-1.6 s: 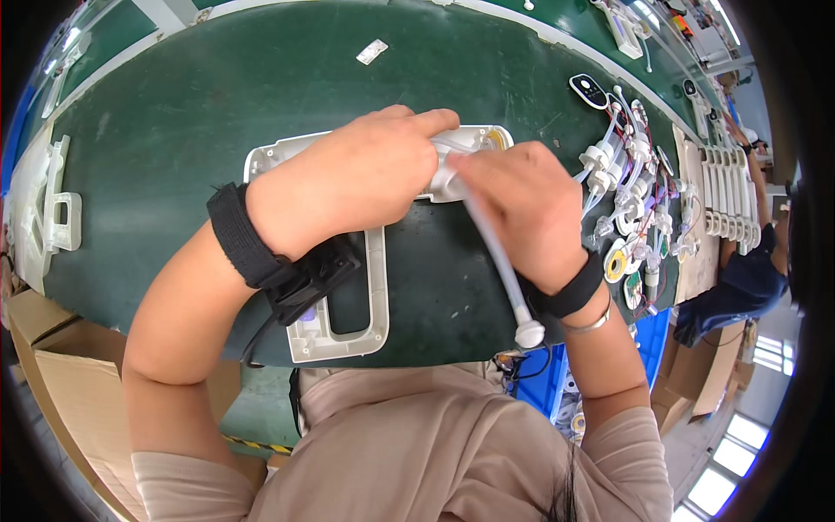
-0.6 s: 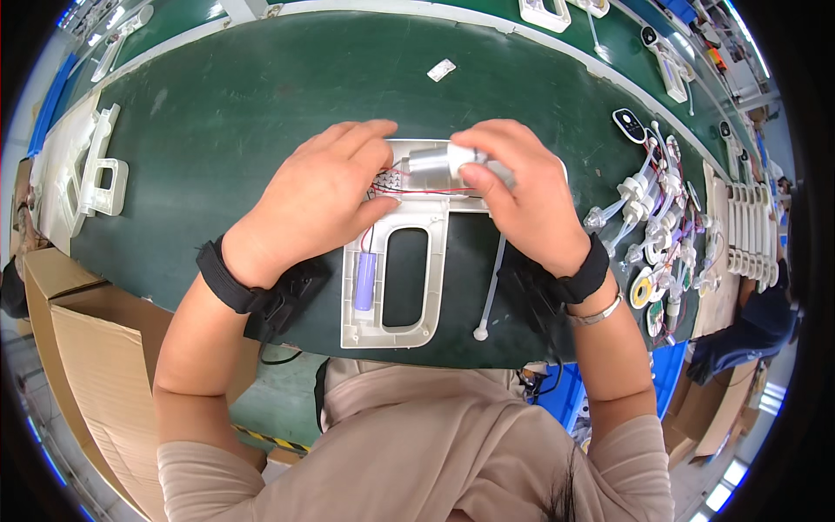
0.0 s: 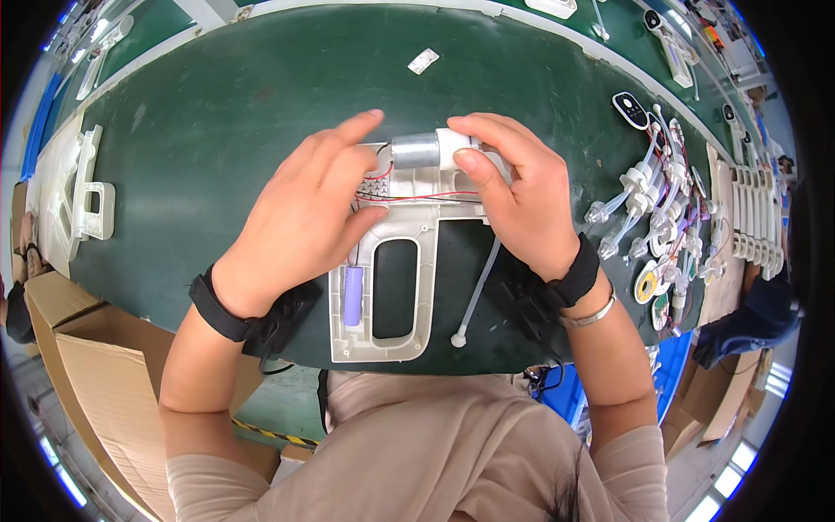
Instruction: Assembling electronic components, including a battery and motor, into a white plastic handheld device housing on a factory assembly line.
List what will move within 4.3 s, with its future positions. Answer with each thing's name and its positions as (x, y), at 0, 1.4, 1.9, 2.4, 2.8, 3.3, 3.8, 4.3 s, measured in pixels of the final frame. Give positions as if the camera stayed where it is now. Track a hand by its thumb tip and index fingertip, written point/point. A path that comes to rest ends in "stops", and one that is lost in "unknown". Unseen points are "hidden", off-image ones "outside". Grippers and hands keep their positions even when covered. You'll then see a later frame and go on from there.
white plastic gun-shaped housing: (402, 211) (410, 195) (454, 65) outside outside stops
wired motor, battery and tube assembly: (428, 150) (439, 161) (456, 49) outside outside stops
white plastic gun-shaped housing: (89, 189) (89, 189) (89, 189) (89, 189) (70, 202) (241, 138) (441, 122) (428, 109)
wired motor, battery and tube assembly: hidden hidden hidden hidden hidden (673, 190) (673, 190) (691, 155)
left hand: (374, 211)/(372, 179) (411, 197)/(428, 134) (405, 167)/(370, 77) outside (110, 157)/(87, 160) (276, 277)/(276, 248) (394, 223)/(417, 153) (401, 211)/(414, 165)
right hand: (458, 157)/(458, 127) (473, 211)/(468, 205) (503, 132)/(515, 105) (478, 155)/(483, 136) (488, 143)/(491, 131) (469, 231)/(479, 216) (686, 166)/(686, 163) (699, 126)/(712, 119)

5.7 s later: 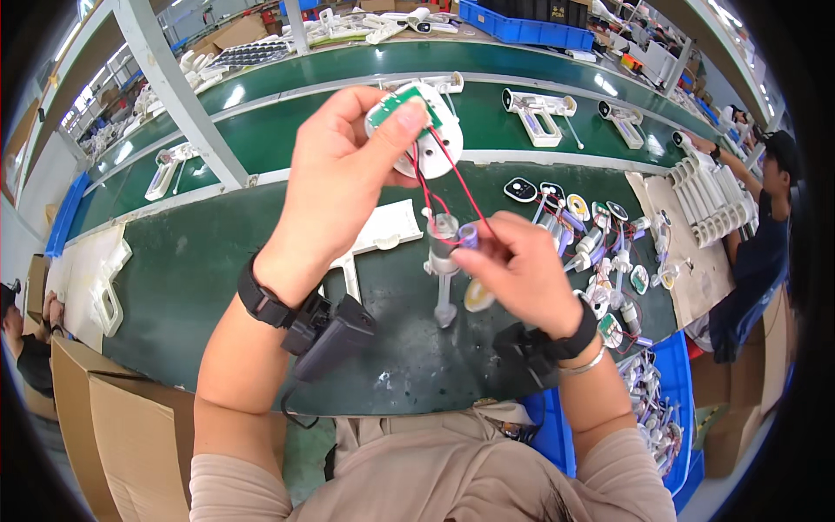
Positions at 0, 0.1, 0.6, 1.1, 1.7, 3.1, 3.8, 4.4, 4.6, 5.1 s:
white plastic gun-shaped housing: (365, 239) (365, 239) (365, 239) (365, 239) (365, 239) (335, 279) (334, 274) (333, 285) (338, 289) (336, 294)
wired motor, battery and tube assembly: (442, 235) (451, 230) (422, 221) (405, 256) (445, 268) (347, 250) (342, 244) (311, 262) (315, 270) (306, 273)
left hand: (416, 104)/(415, 108) (407, 109)/(403, 110) (444, 127)/(414, 114) (409, 110)/(428, 123) (464, 143)/(440, 141) (288, 272)/(285, 241) (286, 276)/(276, 246) (309, 316)/(302, 299) (322, 322)/(317, 308) (319, 330)/(317, 303)
right hand: (455, 264)/(469, 245) (477, 257)/(493, 230) (426, 292)/(427, 274) (451, 224)/(449, 191) (413, 301)/(401, 257) (352, 264)/(362, 240) (331, 288)/(332, 281) (329, 274)/(315, 276) (332, 283)/(331, 283) (328, 292)/(333, 291)

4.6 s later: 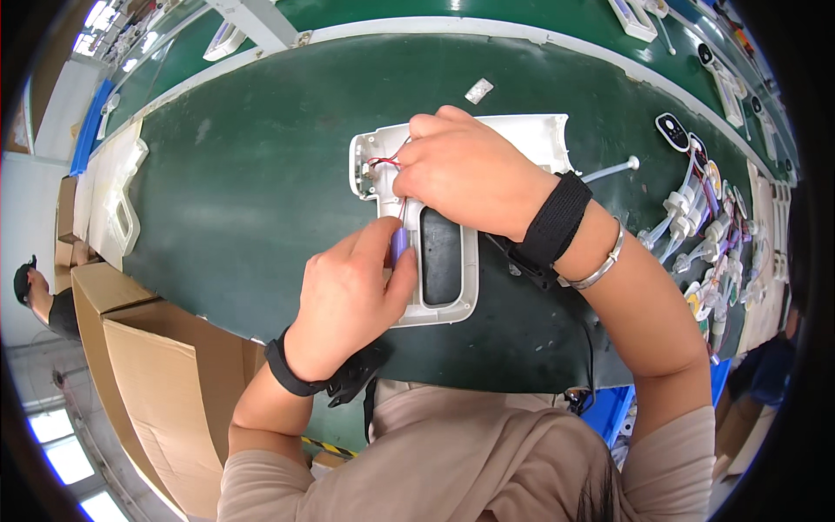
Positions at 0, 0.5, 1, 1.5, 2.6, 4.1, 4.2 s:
white plastic gun-shaped housing: (428, 198) (422, 204) (421, 195) (427, 183) (427, 183) (462, 212) (460, 213)
wired motor, battery and tube assembly: (398, 170) (383, 173) (445, 169) (441, 163) (538, 162) (449, 186) (449, 177)
left hand: (403, 253)/(397, 232) (396, 261)/(397, 223) (393, 242)/(396, 200) (499, 258)/(536, 251) (538, 189)/(537, 178) (423, 211)/(426, 155) (426, 205)/(428, 154)
right hand: (424, 193)/(421, 192) (415, 206)/(423, 204) (560, 218)/(571, 206) (540, 333)/(518, 307) (574, 195)/(592, 151) (572, 165)/(596, 152) (579, 166)/(605, 144)

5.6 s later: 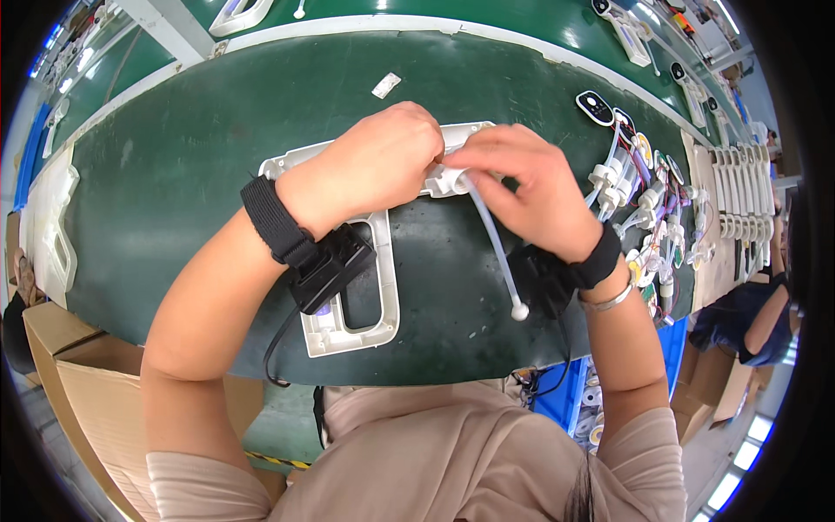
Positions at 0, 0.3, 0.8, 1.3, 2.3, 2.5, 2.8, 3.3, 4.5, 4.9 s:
white plastic gun-shaped housing: (368, 209) (369, 216) (377, 209) (375, 218) (367, 215) (358, 200) (435, 7) outside outside outside
wired motor, battery and tube assembly: (441, 172) (433, 177) (447, 160) (395, 186) (371, 182) (368, 171) outside outside outside outside
left hand: (424, 162)/(428, 156) (418, 166)/(423, 161) (422, 167)/(424, 163) (320, 220)/(318, 177) (383, 345)/(321, 258) (373, 319)/(309, 246) (416, 72)/(378, 26) (505, 7)/outside (224, 319)/(204, 289) (221, 323)/(200, 290)
right hand: (475, 179)/(452, 164) (474, 195)/(449, 171) (482, 213)/(461, 175) (439, 211)/(420, 171) (441, 234)/(431, 210) (447, 235)/(439, 213) (469, 227)/(471, 213) (467, 238)/(463, 225) (450, 212)/(446, 196) (450, 213)/(445, 197)

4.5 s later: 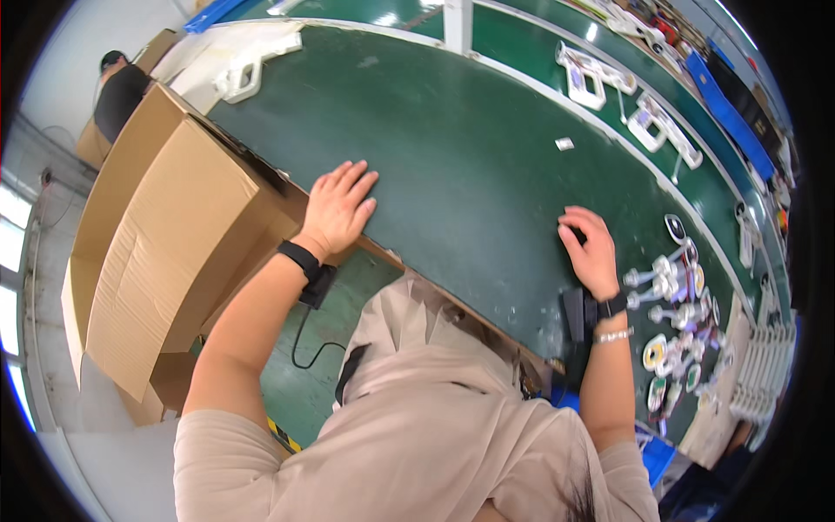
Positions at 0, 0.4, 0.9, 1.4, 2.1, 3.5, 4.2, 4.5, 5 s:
right hand: (565, 232)/(566, 223) (564, 232)/(565, 223) (564, 230)/(564, 222) (563, 214)/(565, 206) (583, 200)/(583, 195) (600, 162)/(602, 177) (591, 159)/(598, 181) (587, 162)/(595, 182) (564, 175)/(574, 185)

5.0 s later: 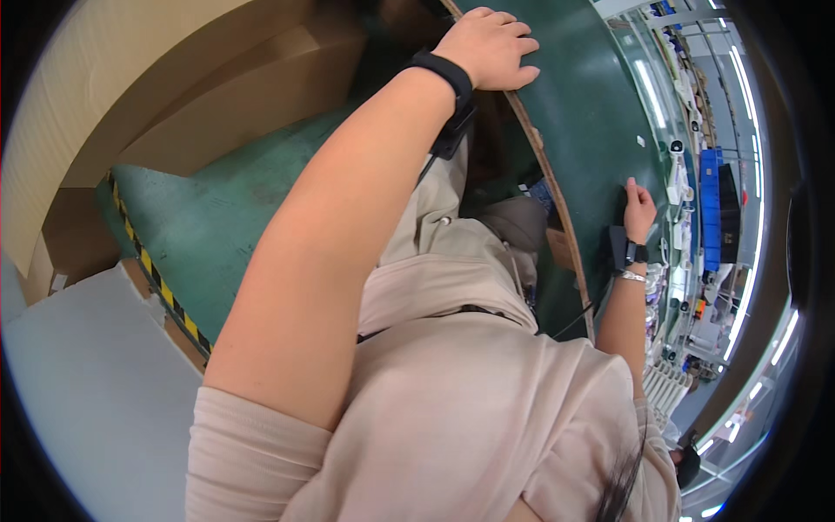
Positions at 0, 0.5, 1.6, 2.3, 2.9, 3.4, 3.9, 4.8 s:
large open cardboard box: (176, 85) (176, 85) (176, 85) (176, 85) (176, 85) outside outside (165, 3)
left hand: (529, 70)/(527, 42) (528, 66)/(521, 40) (515, 68)/(524, 44) (495, 103)/(491, 81) (491, 91)/(489, 76) outside (187, 5)/outside (179, 7)/outside
right hand: (629, 178)/(625, 187) (632, 174)/(630, 182) (615, 190)/(619, 187) (557, 300)/(579, 246) (552, 302)/(571, 257) (543, 166)/(544, 152) outside outside

